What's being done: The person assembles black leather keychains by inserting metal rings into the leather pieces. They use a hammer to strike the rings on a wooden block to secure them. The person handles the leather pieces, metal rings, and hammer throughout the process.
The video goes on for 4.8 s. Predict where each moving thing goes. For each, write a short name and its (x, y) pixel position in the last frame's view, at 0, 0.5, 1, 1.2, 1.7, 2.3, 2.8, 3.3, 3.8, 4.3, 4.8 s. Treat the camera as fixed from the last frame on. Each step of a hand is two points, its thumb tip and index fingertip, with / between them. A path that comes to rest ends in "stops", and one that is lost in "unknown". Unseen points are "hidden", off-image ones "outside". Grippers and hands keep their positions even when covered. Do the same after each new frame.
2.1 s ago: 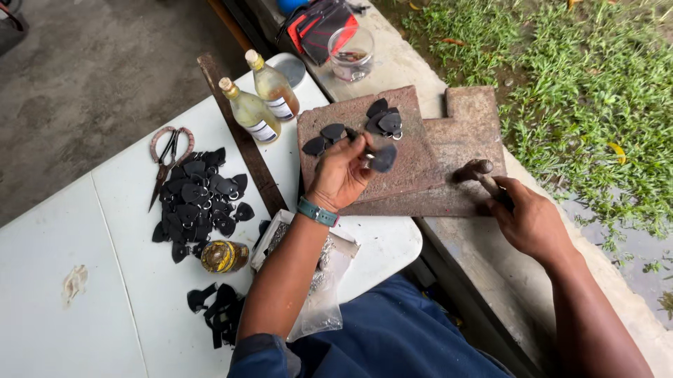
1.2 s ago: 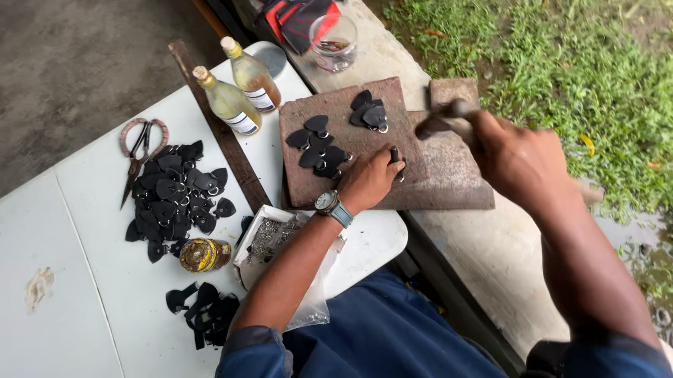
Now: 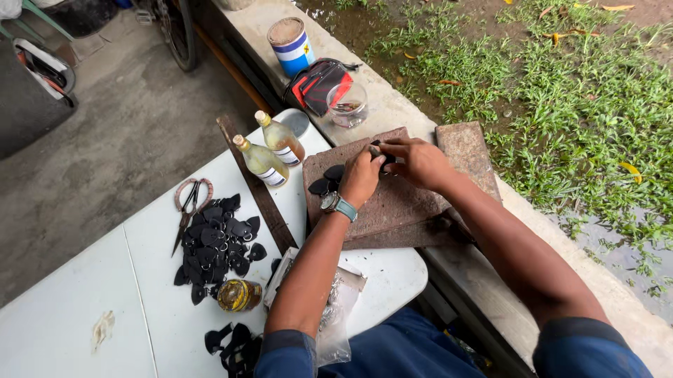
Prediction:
ball-peen hammer with wooden handle: (459, 229) (459, 229) (459, 229) (459, 229) (459, 229) (459, 229) (459, 229) (459, 229) (467, 234) (466, 178) (592, 76)
dark metal punch: (374, 151) (359, 129) (333, 158) (335, 158) (383, 173) (356, 197) (368, 183) (386, 174) (390, 177) (405, 191) (407, 197)
black leather keychain with ring: hidden hidden hidden hidden (396, 198) (387, 193) (396, 189) (403, 202) (402, 200) (404, 208) (407, 212)
left hand: (383, 155)/(381, 149) (373, 131)/(363, 140) (337, 164)/(326, 163) (336, 166)/(327, 161) (397, 186)/(388, 190) (359, 176)/(375, 179) (374, 193)/(373, 186) (396, 184)/(394, 182) (400, 187)/(397, 183) (410, 201)/(403, 179) (409, 206)/(403, 191)
right hand: (392, 168)/(384, 147) (381, 159)/(377, 143) (387, 176)/(380, 157) (390, 184)/(385, 167) (424, 204)/(418, 182) (371, 272)/(368, 248) (397, 200)/(406, 193) (422, 226)/(430, 208) (476, 257)/(483, 227) (471, 185)/(484, 163) (510, 141)/(512, 138)

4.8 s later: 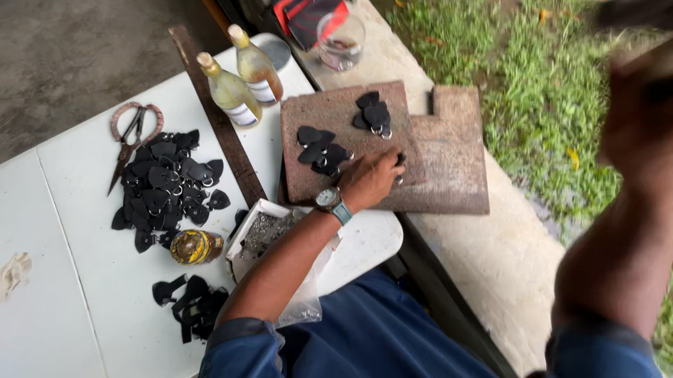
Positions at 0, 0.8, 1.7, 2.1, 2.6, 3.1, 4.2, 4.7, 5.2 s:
ball-peen hammer with wooden handle: (647, 53) (494, 194) (472, 172) (462, 162) (462, 162) hidden (473, 200) (500, 126) outside
dark metal punch: (401, 160) (330, 127) (374, 98) (351, 72) (304, 100) (373, 129) (392, 135) (406, 148) (406, 153)
black leather keychain with ring: (399, 175) (352, 146) (385, 110) (379, 95) hidden hidden hidden hidden hidden
black leather keychain with ring: hidden hidden hidden hidden (326, 138) (391, 153) (400, 162) (402, 166) (402, 170)
left hand: (401, 170)/(397, 153) (330, 131)/(337, 131) (381, 108)/(377, 100) (369, 77)/(356, 84) (316, 111)/(314, 114) (388, 150)/(378, 154) (402, 144)/(397, 144) (408, 161)/(406, 144) (406, 164)/(405, 149)
right hand: (526, 113)/(529, 111) (482, 207)/(496, 187) (402, 173)/(407, 135) (375, 146)/(380, 109) (353, 165)/(347, 138) (393, 165)/(399, 148) (470, 217)/(476, 189) (495, 142)/(514, 129) (592, 55)/(597, 48)

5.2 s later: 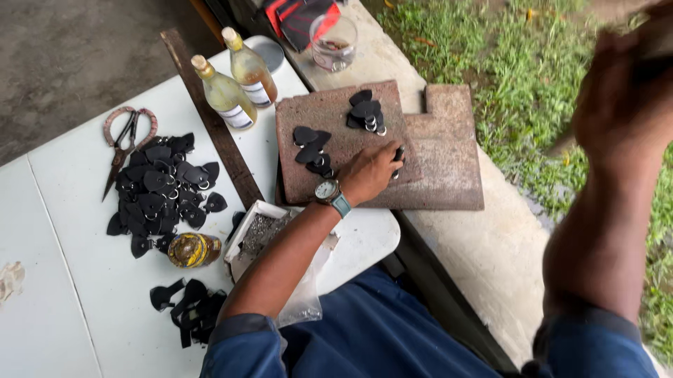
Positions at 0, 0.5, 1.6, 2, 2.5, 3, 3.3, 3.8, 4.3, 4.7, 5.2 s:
ball-peen hammer with wooden handle: (644, 68) (462, 141) (460, 197) (464, 197) (464, 197) (464, 197) (464, 197) (464, 197) (464, 197) (464, 197) (479, 170)
dark metal punch: (399, 155) (398, 159) (317, 113) (341, 108) (315, 97) (303, 124) (344, 125) (358, 143) (372, 137) (368, 136) (383, 151)
black leather keychain with ring: (395, 172) (395, 176) (348, 122) hidden hidden hidden hidden hidden hidden hidden hidden
black leather keychain with ring: hidden hidden hidden hidden hidden (321, 140) (365, 153) (380, 163) (378, 163) (379, 163) (383, 168)
left hand: (399, 167)/(398, 152) (397, 165)/(397, 147) (332, 116)/(331, 113) (351, 111)/(345, 105) (327, 103)/(323, 109) (311, 132)/(301, 119) (360, 139)/(353, 146) (368, 160)/(361, 149) (384, 153)/(380, 150) (378, 149)/(374, 146) (386, 162)/(381, 148)
right hand: (569, 58)/(574, 51) (480, 135)/(485, 130) (450, 210)/(455, 184) (352, 121)/(351, 89) (346, 131)/(342, 104) (344, 160)/(342, 140) (407, 160)/(405, 146) (394, 202)/(390, 177) (392, 199)/(385, 171) (443, 207)/(454, 178) (469, 185)/(479, 172)

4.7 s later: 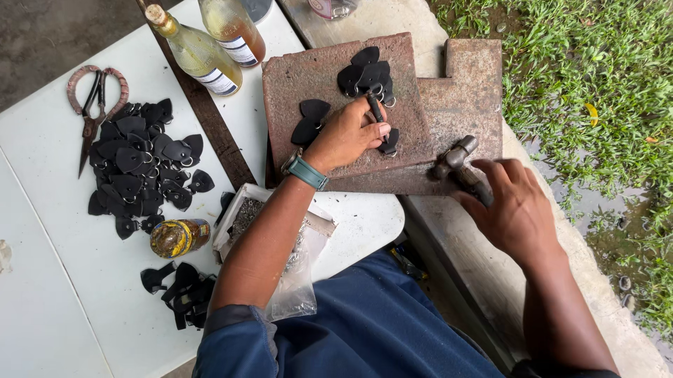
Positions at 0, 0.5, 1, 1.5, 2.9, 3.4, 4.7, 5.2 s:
ball-peen hammer with wooden handle: (476, 188) (510, 163) (490, 112) outside (483, 201) stops
dark metal punch: (376, 111) (394, 129) (393, 131) (391, 133) (325, 67) (310, 44) (354, 106) (360, 100)
black leather keychain with ring: (388, 142) (392, 147) (391, 145) (391, 146) (346, 80) hidden hidden hidden
left hand: (387, 126)/(384, 122) (396, 142)/(391, 125) (391, 141)/(394, 111) (391, 146)/(390, 127) (337, 79)/(334, 70) (329, 46)/(323, 58) (358, 129)/(357, 111) (365, 117)/(368, 112)
right hand: (459, 196)/(474, 163) (490, 171)/(503, 156) (541, 68)/(534, 77) outside (439, 124)/(444, 85) (346, 83)/(343, 58) (392, 167)/(389, 143) (388, 173)/(389, 150)

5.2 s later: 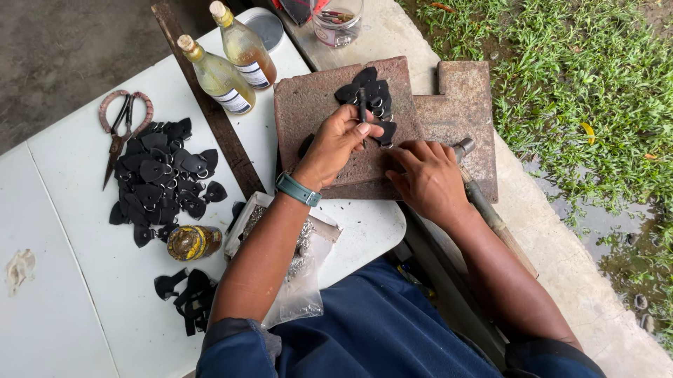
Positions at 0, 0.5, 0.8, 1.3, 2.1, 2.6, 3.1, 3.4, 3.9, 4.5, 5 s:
ball-peen hammer with wooden handle: (481, 204) (481, 204) (481, 204) (481, 204) (501, 129) (535, 69) outside (494, 124) (476, 186) (474, 210) (474, 210)
dark metal punch: (363, 110) (360, 110) (369, 111) (380, 116) (394, 117) (396, 142) (400, 132) (395, 145) (312, 111) (321, 88) (289, 82)
black leather keychain with ring: (384, 133) (384, 133) (386, 138) (391, 141) (394, 142) (392, 160) (394, 150) (391, 165) (337, 123) (344, 94) hidden
left hand: (368, 125)/(371, 120) (374, 119)/(370, 116) (383, 118)/(380, 116) (393, 125)/(387, 125) (401, 129)/(393, 119) (399, 143)/(398, 121) (395, 150)/(397, 130) (394, 147)/(390, 132) (314, 112)/(325, 111) (335, 92)/(327, 84) (306, 85)/(303, 92)
right hand: (390, 177)/(391, 155) (387, 173)/(391, 157) (388, 174)/(388, 154) (434, 188)/(440, 158) (482, 143)/(502, 116) (528, 56)/(534, 85) (631, 20)/(622, 26) (487, 122)/(496, 115) (483, 191)/(485, 165) (356, 142)/(353, 111) (328, 148)/(321, 121)

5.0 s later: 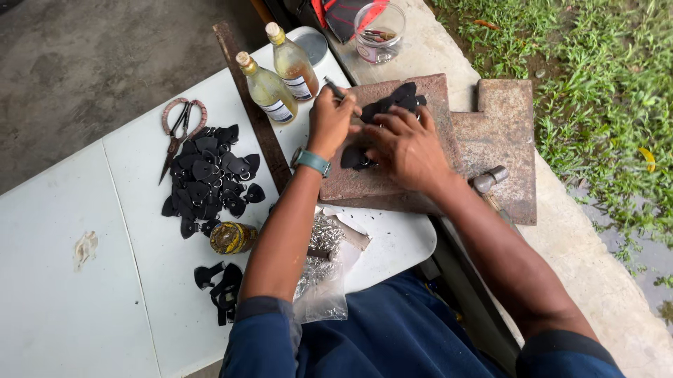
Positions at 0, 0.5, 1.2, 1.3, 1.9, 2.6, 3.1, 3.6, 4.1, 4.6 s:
ball-peen hammer with wooden handle: (503, 213) (503, 213) (503, 213) (503, 213) (503, 213) (500, 200) (611, 86) (585, 79) (485, 138) (544, 200)
dark metal punch: (335, 90) (364, 133) (392, 133) (391, 141) (399, 130) (408, 128) (422, 138) (421, 138) (421, 144) (356, 128)
black leather keychain with ring: hidden (394, 143) (423, 140) (416, 144) (419, 149) (418, 154) (418, 160) (417, 158) (418, 162) (379, 144)
left hand: (352, 93)/(348, 100) (390, 141)/(387, 147) (399, 150)/(398, 146) (397, 151)/(391, 148) (410, 139)/(407, 137) (420, 140)/(415, 135) (423, 149)/(423, 137) (418, 157)/(424, 135) (419, 156)/(420, 141) (355, 128)/(365, 128)
right hand: (369, 155)/(364, 128) (392, 166)/(400, 143) (423, 180)/(433, 152) (419, 185)/(426, 158) (411, 188)/(423, 167) (503, 213)/(510, 184) (590, 102)/(622, 71) (520, 73)/(523, 53) (509, 122)/(523, 123) (533, 200)/(540, 174)

